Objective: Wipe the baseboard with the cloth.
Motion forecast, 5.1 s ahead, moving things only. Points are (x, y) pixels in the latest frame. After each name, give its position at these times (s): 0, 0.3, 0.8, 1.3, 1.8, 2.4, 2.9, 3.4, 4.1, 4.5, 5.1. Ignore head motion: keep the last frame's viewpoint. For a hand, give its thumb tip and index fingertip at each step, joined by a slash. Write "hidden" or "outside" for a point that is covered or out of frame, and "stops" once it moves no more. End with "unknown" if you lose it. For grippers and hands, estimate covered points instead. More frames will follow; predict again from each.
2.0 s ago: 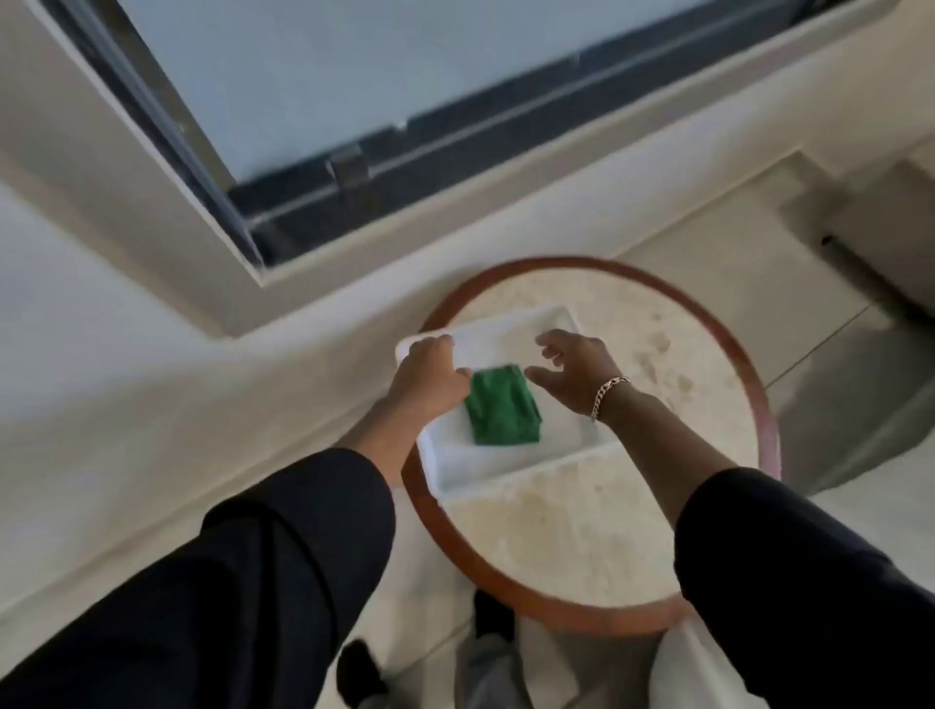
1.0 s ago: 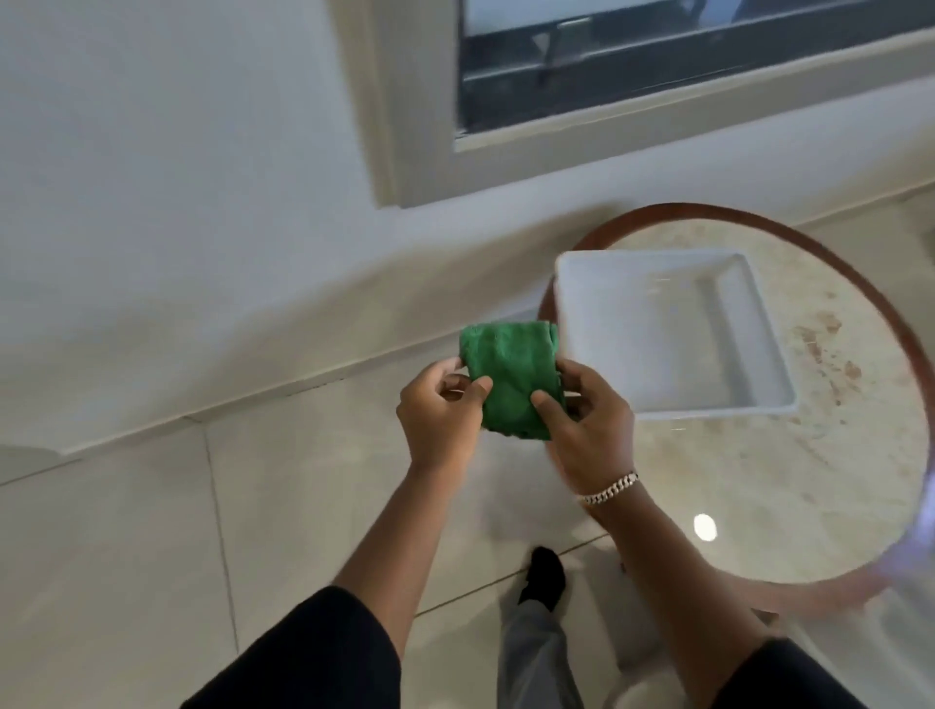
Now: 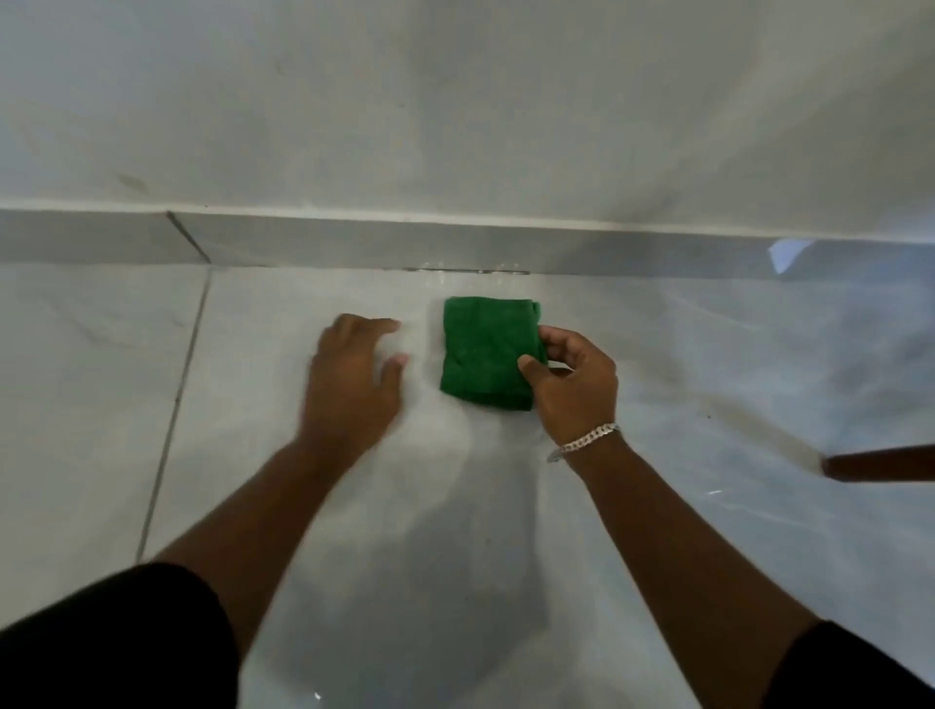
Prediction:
green cloth: (491, 351) (474, 336) (541, 298) (562, 306) (543, 308) (565, 297) (590, 298) (592, 296) (509, 300) (559, 292) (538, 294)
left hand: (400, 354)/(392, 331) (380, 364)/(359, 304) (383, 356)/(353, 292) (385, 356)/(351, 292) (379, 360)/(347, 293) (363, 357)/(333, 290) (366, 356)/(332, 289) (369, 356)/(335, 291) (369, 358)/(336, 292) (369, 357)/(335, 291) (333, 369)/(292, 303)
right hand: (525, 359)/(533, 333) (466, 323)/(482, 297) (516, 293)/(537, 280) (520, 308)/(541, 289) (503, 315)/(516, 286) (543, 311)/(545, 279) (564, 313)/(568, 280) (565, 316)/(570, 280) (472, 298)/(492, 280) (537, 296)/(543, 278) (515, 298)/(522, 286)

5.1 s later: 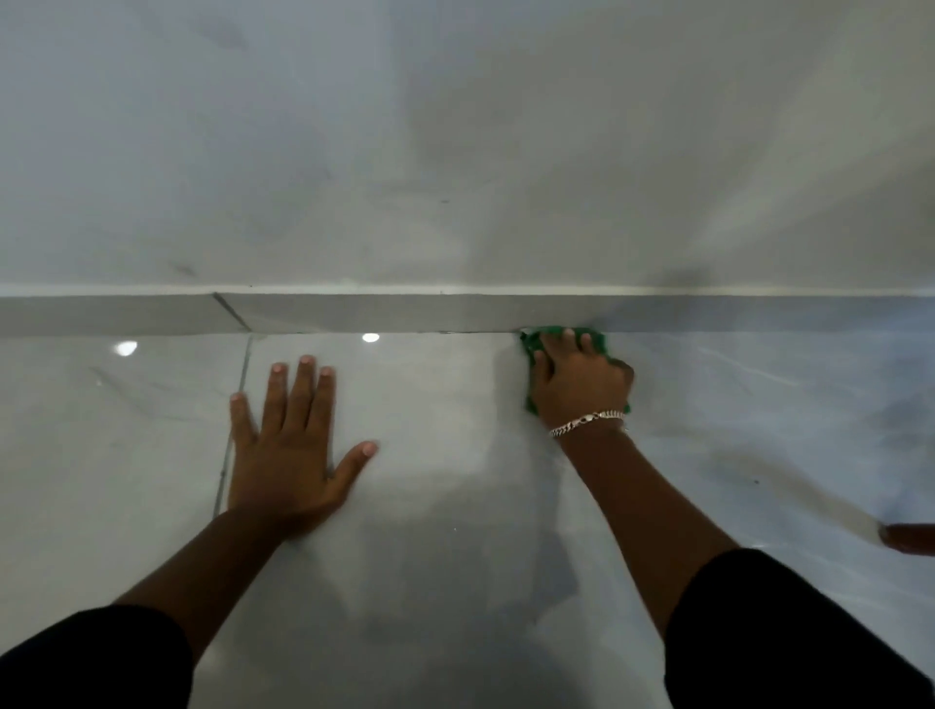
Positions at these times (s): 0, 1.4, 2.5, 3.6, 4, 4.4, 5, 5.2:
green cloth: (570, 361) (447, 374) (478, 374) (562, 357) (435, 377) (564, 373) (557, 376) (502, 371)
right hand: (546, 362)/(551, 347) (414, 375)/(430, 356) (443, 362)/(455, 345) (542, 361)/(535, 342) (399, 362)/(412, 343) (528, 357)/(542, 340) (525, 350)/(531, 343) (471, 355)/(479, 344)

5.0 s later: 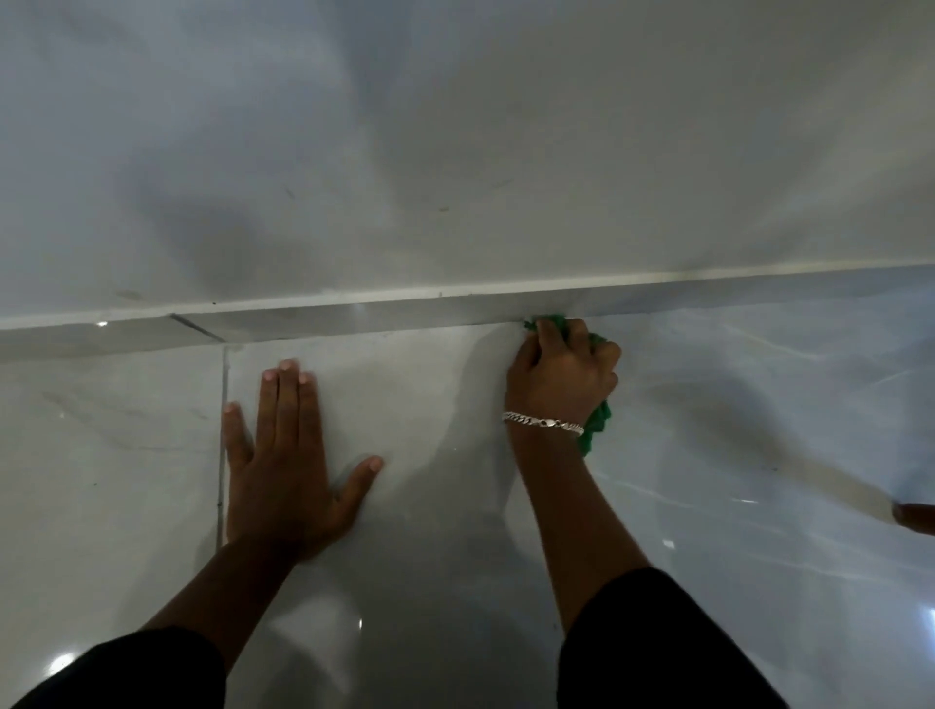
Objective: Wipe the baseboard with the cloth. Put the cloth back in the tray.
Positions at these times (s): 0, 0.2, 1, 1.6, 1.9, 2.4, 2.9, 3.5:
green cloth: (571, 371) (512, 371) (492, 376) (526, 365) (466, 377) (264, 500) hidden hidden
left hand: (372, 458)/(304, 377) (372, 457)/(303, 378) (370, 457)/(305, 378) (370, 456)/(302, 378) (370, 452)/(302, 375) (118, 526)/(214, 481) unknown
right hand: (535, 344)/(541, 333) (476, 355)/(485, 341) (475, 355)/(481, 344) (513, 355)/(504, 333) (452, 354)/(460, 339) (228, 481)/(224, 465) unknown

